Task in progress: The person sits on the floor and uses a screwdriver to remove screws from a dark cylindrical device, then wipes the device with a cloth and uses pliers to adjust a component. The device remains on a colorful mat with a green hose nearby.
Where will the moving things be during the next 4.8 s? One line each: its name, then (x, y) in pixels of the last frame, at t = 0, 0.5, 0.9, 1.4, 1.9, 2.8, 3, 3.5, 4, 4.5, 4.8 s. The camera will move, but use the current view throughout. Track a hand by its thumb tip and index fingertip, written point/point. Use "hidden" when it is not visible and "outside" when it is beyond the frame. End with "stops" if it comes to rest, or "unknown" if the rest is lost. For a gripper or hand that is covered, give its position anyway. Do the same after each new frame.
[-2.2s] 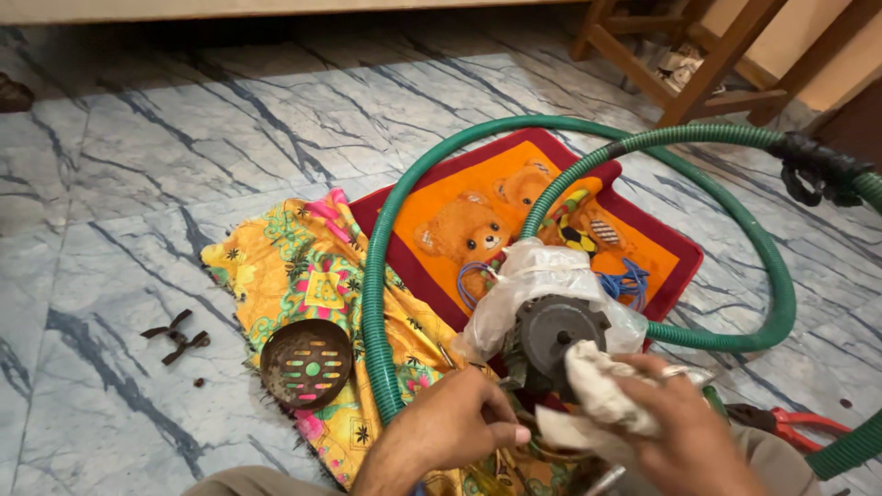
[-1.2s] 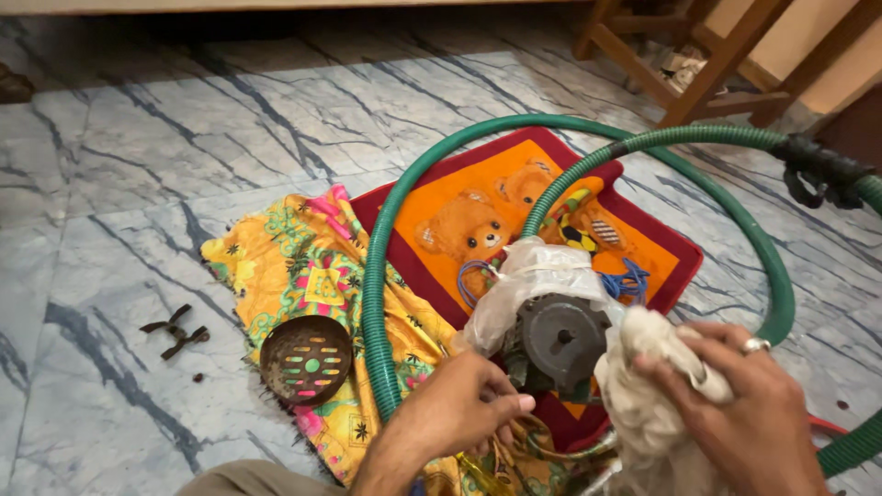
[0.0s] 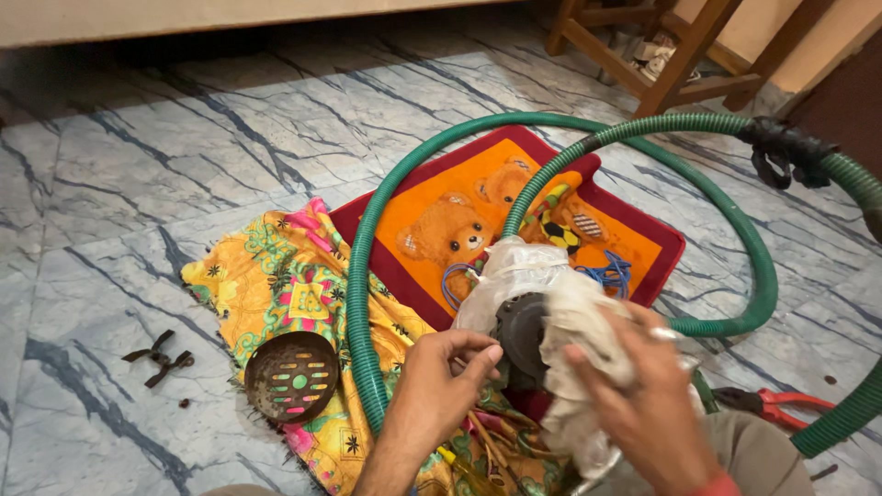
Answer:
white cloth rag: (584, 369) (588, 386) (620, 428) (614, 410) (518, 389) (609, 418) (570, 404) (513, 388) (536, 382) (580, 443) (580, 443)
dark cylindrical pump motor: (531, 335) (531, 335) (531, 335) (531, 335) (531, 335) (531, 335) (531, 335) (531, 335) (531, 335) (531, 335) (550, 344)
left hand: (494, 352)/(493, 351) (496, 343)/(495, 342) (535, 408)/(531, 403) (598, 441)/(583, 417) (505, 368)/(509, 348) (507, 411)/(491, 418) (480, 330)/(471, 341) (499, 309)/(491, 303) (497, 316)/(499, 304) (508, 348)/(495, 338) (497, 391)/(496, 373)
right hand: (572, 359)/(587, 320) (591, 355)/(596, 326) (638, 410)/(634, 391) (681, 399)/(658, 382) (571, 439)/(567, 408) (695, 378)/(666, 369) (607, 339)/(611, 347) (573, 319)/(582, 341) (583, 337)/(595, 341) (650, 422)/(656, 403) (587, 408)/(588, 392)

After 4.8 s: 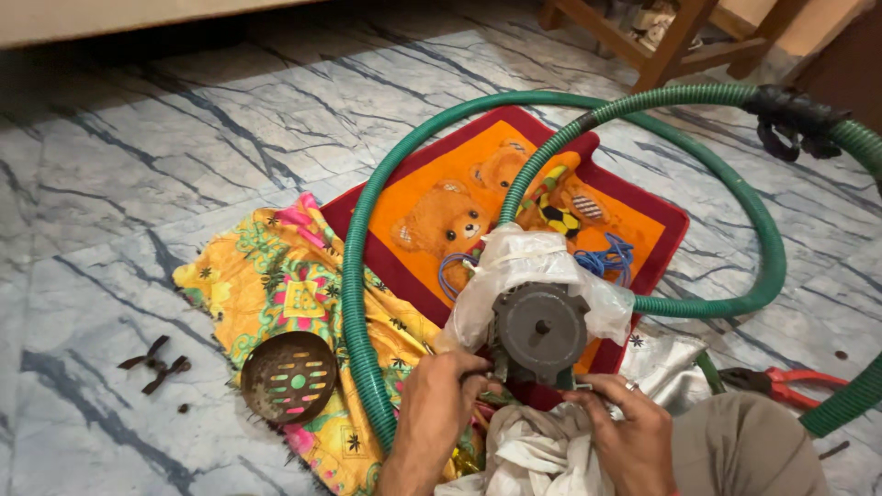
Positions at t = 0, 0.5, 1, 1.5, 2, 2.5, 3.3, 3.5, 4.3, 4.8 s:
dark cylindrical pump motor: (539, 331) (555, 307) (570, 253) (569, 241) (571, 242) (571, 250) (539, 292) stops
left hand: (487, 381)/(486, 363) (493, 350)/(503, 340) (531, 259)/(532, 255) (530, 245)/(527, 241) (532, 246)/(532, 244) (533, 262)/(532, 258) (485, 335)/(489, 325) (484, 333)/(490, 323) (556, 349)/(482, 268) (557, 344)/(489, 271)
right hand: (582, 392)/(583, 376) (596, 368)/(590, 356) (615, 283)/(616, 276) (610, 270)/(609, 267) (611, 273)/(611, 270) (609, 284)/(609, 281) (575, 351)/(571, 344) (577, 350)/(571, 344) (596, 301)/(593, 273) (593, 288)/(579, 271)

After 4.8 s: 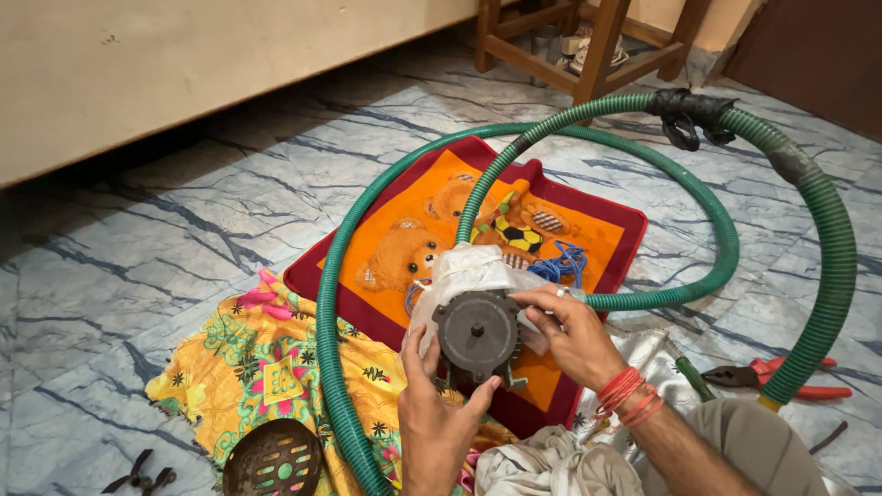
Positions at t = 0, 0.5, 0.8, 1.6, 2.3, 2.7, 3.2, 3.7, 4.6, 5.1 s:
white cloth rag: (551, 466) (551, 466) (566, 459) (479, 387) (463, 417) (484, 392) (467, 402) (474, 394) (482, 404) (483, 404)
left hand: (496, 380)/(419, 324) (475, 378)/(392, 323) (499, 417)/(472, 378) (448, 373)/(449, 353) (441, 378)/(439, 361) (439, 378)/(434, 380) stops
right hand: (528, 314)/(513, 301) (577, 439)/(605, 380) (613, 447)/(596, 437) (548, 298)/(550, 267) (456, 304)/(494, 319) (466, 336)/(482, 312) (464, 326)/(474, 312) (468, 327)/(509, 322) (468, 330)/(471, 323) (456, 323)/(495, 320)

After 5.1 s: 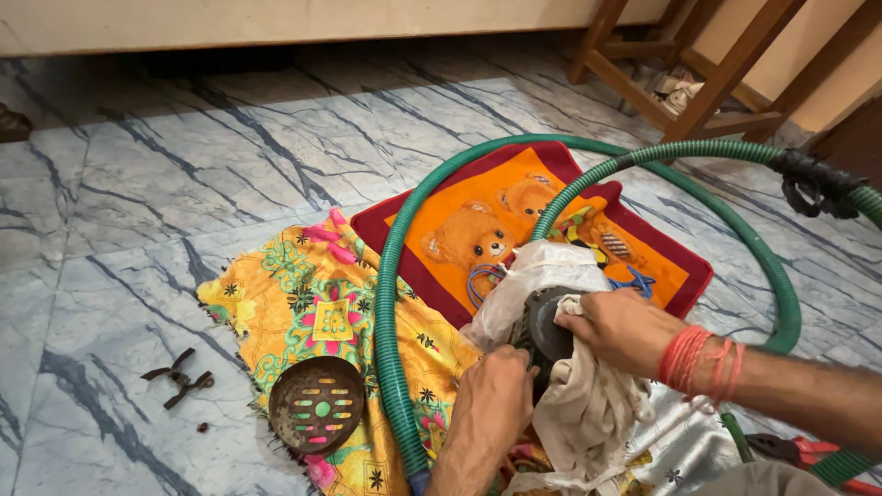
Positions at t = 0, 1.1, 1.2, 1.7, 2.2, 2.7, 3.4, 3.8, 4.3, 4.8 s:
white cloth rag: (587, 406) (594, 406) (607, 399) (604, 476) (604, 476) (620, 423) (580, 406) (597, 402) (582, 416) (583, 415)
dark cylindrical pump motor: (551, 328) (554, 329) (561, 328) (578, 333) (576, 332) (576, 330) (562, 325) stops
right hand: (561, 321)/(596, 330) (610, 328)/(583, 309) (640, 349)/(641, 330) (637, 379)/(652, 367) (646, 416)/(680, 414) (688, 372)/(664, 372) (571, 322)/(595, 326) (595, 342)/(586, 322) (568, 320)/(594, 330) (566, 323)/(599, 325)

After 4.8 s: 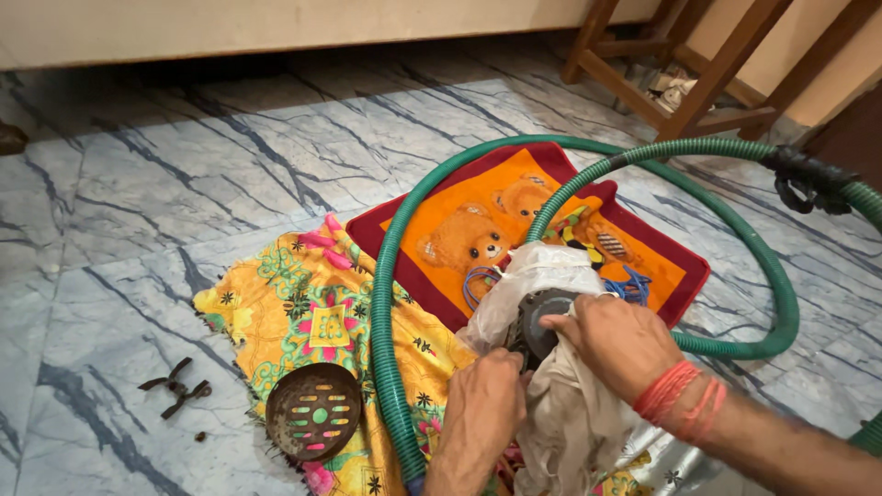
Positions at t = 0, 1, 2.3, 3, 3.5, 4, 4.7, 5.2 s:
white cloth rag: (571, 416) (583, 419) (598, 492) stops
dark cylindrical pump motor: (549, 325) (552, 331) (573, 338) (563, 339) stops
left hand: (524, 375)/(516, 375) (530, 378)/(521, 374) (525, 388)/(513, 351) (539, 385)/(516, 361) stops
right hand: (553, 325)/(587, 326) (562, 339)/(576, 329) (660, 410)/(658, 391) (564, 338)/(585, 330) (571, 336)/(581, 325) (564, 348)/(591, 323) (591, 342)/(570, 323) (562, 333)/(580, 323)

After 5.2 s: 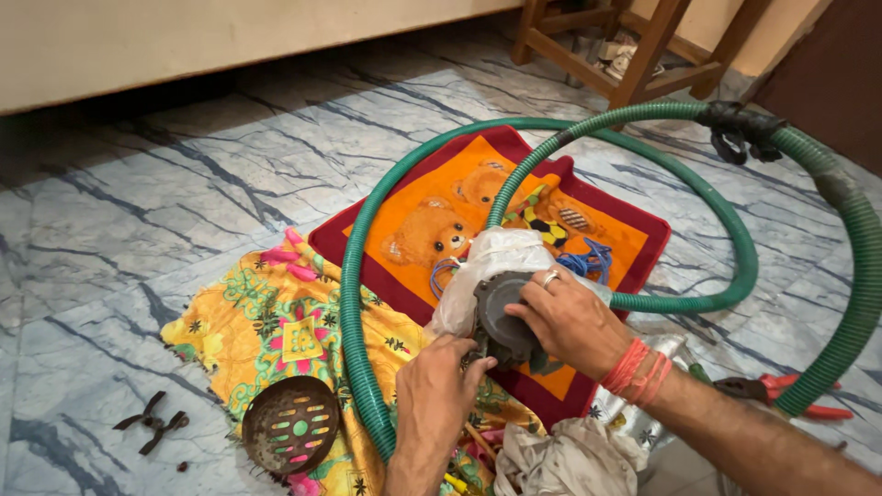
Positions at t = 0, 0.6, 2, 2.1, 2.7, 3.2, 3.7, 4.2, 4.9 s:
white cloth rag: (565, 460) (548, 462) (559, 456) (571, 449) (528, 424) stops
left hand: (492, 361)/(472, 346) (502, 378)/(477, 367) (519, 382)/(515, 257) (514, 382)/(494, 263) (474, 354)/(465, 349) stops
right hand: (509, 313)/(526, 301) (563, 480)/(572, 455) (547, 457)/(554, 413) (559, 443)/(568, 404) (540, 372)/(551, 362) (522, 361)/(528, 355) (532, 352)/(536, 342) (481, 290)/(498, 281) (520, 275)/(520, 261)

